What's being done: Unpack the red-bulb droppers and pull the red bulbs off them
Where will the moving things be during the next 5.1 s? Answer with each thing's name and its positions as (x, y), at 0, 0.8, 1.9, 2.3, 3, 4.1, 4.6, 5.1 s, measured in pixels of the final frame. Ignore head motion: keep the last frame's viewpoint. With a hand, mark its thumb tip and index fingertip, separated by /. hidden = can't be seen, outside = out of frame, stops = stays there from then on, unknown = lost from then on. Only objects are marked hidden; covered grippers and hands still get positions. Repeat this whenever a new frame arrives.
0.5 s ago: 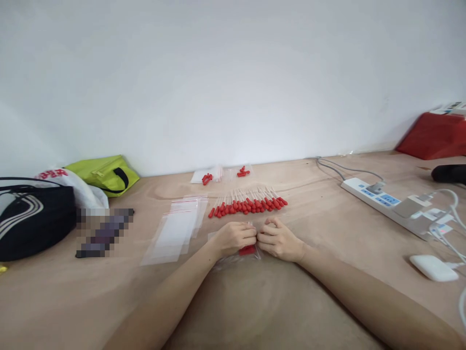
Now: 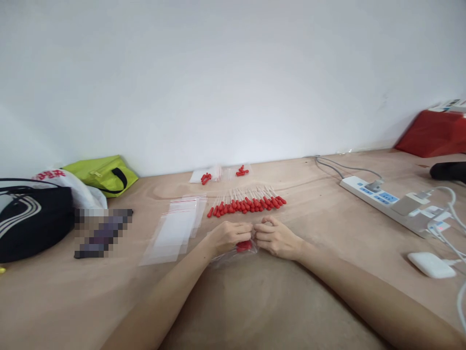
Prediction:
bunch of red-bulb droppers: (242, 248) (242, 244) (243, 245) (255, 239) (271, 226) (215, 206) stops
left hand: (249, 236)/(246, 243) (235, 252)/(241, 230) (236, 252)/(243, 234) (236, 250)/(243, 236) (235, 250)/(242, 237) (223, 201)/(223, 206) (231, 195)/(224, 198) (221, 199)/(214, 201)

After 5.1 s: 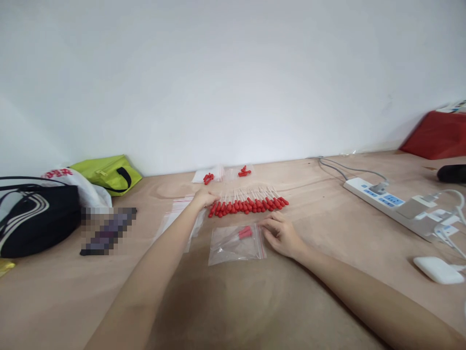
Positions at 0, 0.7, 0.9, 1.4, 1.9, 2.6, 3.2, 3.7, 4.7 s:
bunch of red-bulb droppers: (241, 234) (240, 237) (240, 237) (241, 233) (249, 243) (271, 241) (293, 196) (277, 186) (281, 198)
left hand: (224, 199)/(216, 201) (236, 248)/(239, 232) (239, 251)/(242, 231) (242, 258)/(240, 228) (239, 253)/(243, 233) (240, 257)/(246, 237) (239, 256)/(246, 236) (257, 257)/(264, 234) (254, 252)/(260, 228)
right hand: (267, 229)/(258, 228) (260, 243)/(261, 241) (255, 239)/(256, 237) (252, 247)/(249, 232) (255, 251)/(258, 238) (279, 250)/(272, 240) (302, 192)/(300, 189) (280, 184)/(280, 180) (271, 217)/(265, 212)

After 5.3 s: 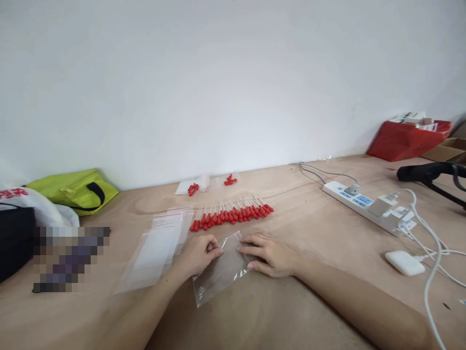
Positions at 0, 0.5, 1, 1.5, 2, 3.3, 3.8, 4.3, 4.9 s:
clear zip bag: (220, 270) (162, 245) (148, 257) stops
red rubber bulb: hidden hidden (195, 229) (196, 230) (197, 230) (226, 239) (228, 243) (228, 244) (209, 233)
glass dropper tube: hidden hidden (197, 215) (203, 219) (209, 224) (234, 237) (236, 243) (237, 244) (241, 228)
left hand: (223, 249)/(218, 250) (147, 242)/(138, 237) (204, 263)/(208, 245) (215, 221)/(209, 224) (202, 227)/(202, 227) (226, 239)/(232, 234) (225, 243)/(231, 244) (225, 243)/(229, 246) (207, 238)/(212, 228)
right hand: (249, 270)/(238, 253) (249, 263)/(241, 252) (253, 256)/(245, 242) (254, 252)/(245, 239) (256, 244)/(248, 231) (237, 241)/(230, 236) (239, 244)/(234, 244) (240, 244)/(236, 245) (250, 234)/(244, 228)

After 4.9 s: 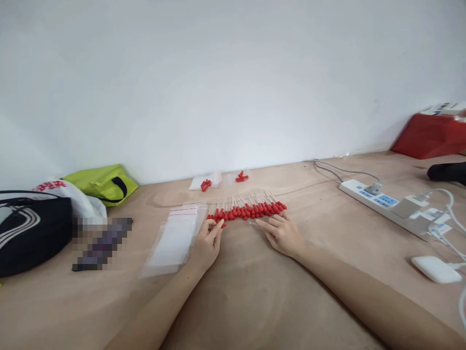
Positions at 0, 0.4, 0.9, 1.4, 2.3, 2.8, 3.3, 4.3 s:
red rubber bulb: hidden hidden hidden hidden (244, 233) (247, 236) (246, 240) (210, 232)
glass dropper tube: hidden hidden hidden hidden (256, 230) (259, 238) (259, 240) (260, 221)
left hand: (220, 230)/(225, 221) (219, 233)/(217, 232) (226, 230)/(223, 229) (239, 209)/(231, 212) (240, 234)/(239, 237) (246, 237)/(247, 238) (244, 239)/(246, 243) (219, 231)/(215, 231)
right hand: (263, 229)/(256, 223) (261, 228)/(262, 232) (247, 245)/(249, 227) (245, 248)/(247, 222) (256, 235)/(251, 226) (256, 236)/(256, 237) (256, 240)/(256, 240) (268, 227)/(260, 227)

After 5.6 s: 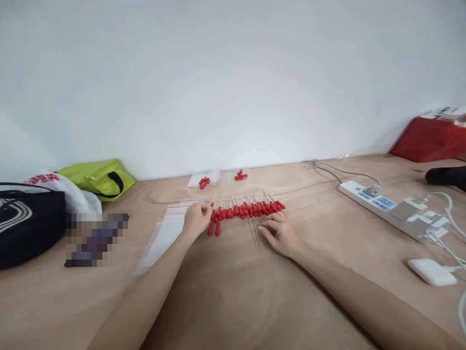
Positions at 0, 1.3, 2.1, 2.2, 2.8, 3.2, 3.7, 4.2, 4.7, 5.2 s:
red rubber bulb: (213, 211) (242, 244) (202, 230) (203, 231) hidden hidden hidden hidden hidden hidden
glass dropper tube: (214, 199) (251, 244) (262, 225) (260, 226) hidden hidden hidden hidden hidden hidden
red rubber bulb: hidden hidden hidden hidden hidden (245, 207) (229, 228) (237, 238) (238, 242) (241, 246)
glass dropper tube: hidden hidden hidden hidden hidden hidden (245, 215) (252, 238) (251, 241) (250, 246)
left hand: (209, 208)/(208, 215) (238, 245)/(243, 246) (209, 231)/(205, 230) (212, 231)/(206, 230) (235, 220)/(234, 214) (252, 207)/(250, 207) (225, 232)/(224, 231) (231, 241)/(232, 240) (240, 249)/(244, 235) (237, 248)/(242, 248)
right hand: (262, 228)/(260, 229) (255, 243)/(253, 243) (268, 229)/(263, 227) (265, 231)/(260, 228) (256, 249)/(254, 230) (262, 229)/(261, 225) (264, 229)/(261, 212) (255, 242)/(248, 231) (252, 242)/(250, 240) (254, 242)/(253, 243)

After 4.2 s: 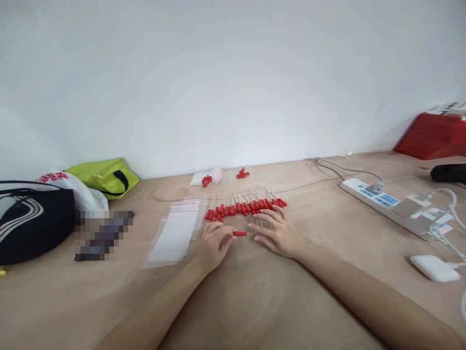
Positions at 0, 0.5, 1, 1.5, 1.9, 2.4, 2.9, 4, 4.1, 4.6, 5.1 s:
red rubber bulb: (240, 234) (241, 237) (243, 242) (229, 235) (207, 224) (215, 227) (216, 228) hidden hidden hidden hidden
glass dropper tube: (254, 233) (253, 237) (253, 241) (258, 229) (266, 222) (262, 226) (262, 226) hidden hidden hidden hidden
red rubber bulb: hidden hidden hidden hidden hidden hidden (217, 209) (242, 234) (244, 235) (244, 239) (239, 239)
left hand: (233, 237)/(234, 236) (243, 244)/(246, 230) (239, 243)/(244, 243) (226, 236)/(231, 232) (209, 224)/(207, 218) (214, 221)/(212, 220) (225, 205)/(218, 212) (244, 237)/(245, 229) (245, 238)/(249, 231) (242, 239)/(246, 243) (234, 237)/(240, 240)
right hand: (257, 237)/(250, 227) (254, 238)/(252, 235) (256, 238)/(255, 239) (265, 228)/(262, 226) (276, 224)/(269, 221) (266, 229)/(263, 226) (264, 228)/(261, 224) (256, 235)/(254, 233) (256, 235)/(254, 234) (259, 237)/(257, 237) (263, 235)/(261, 235)

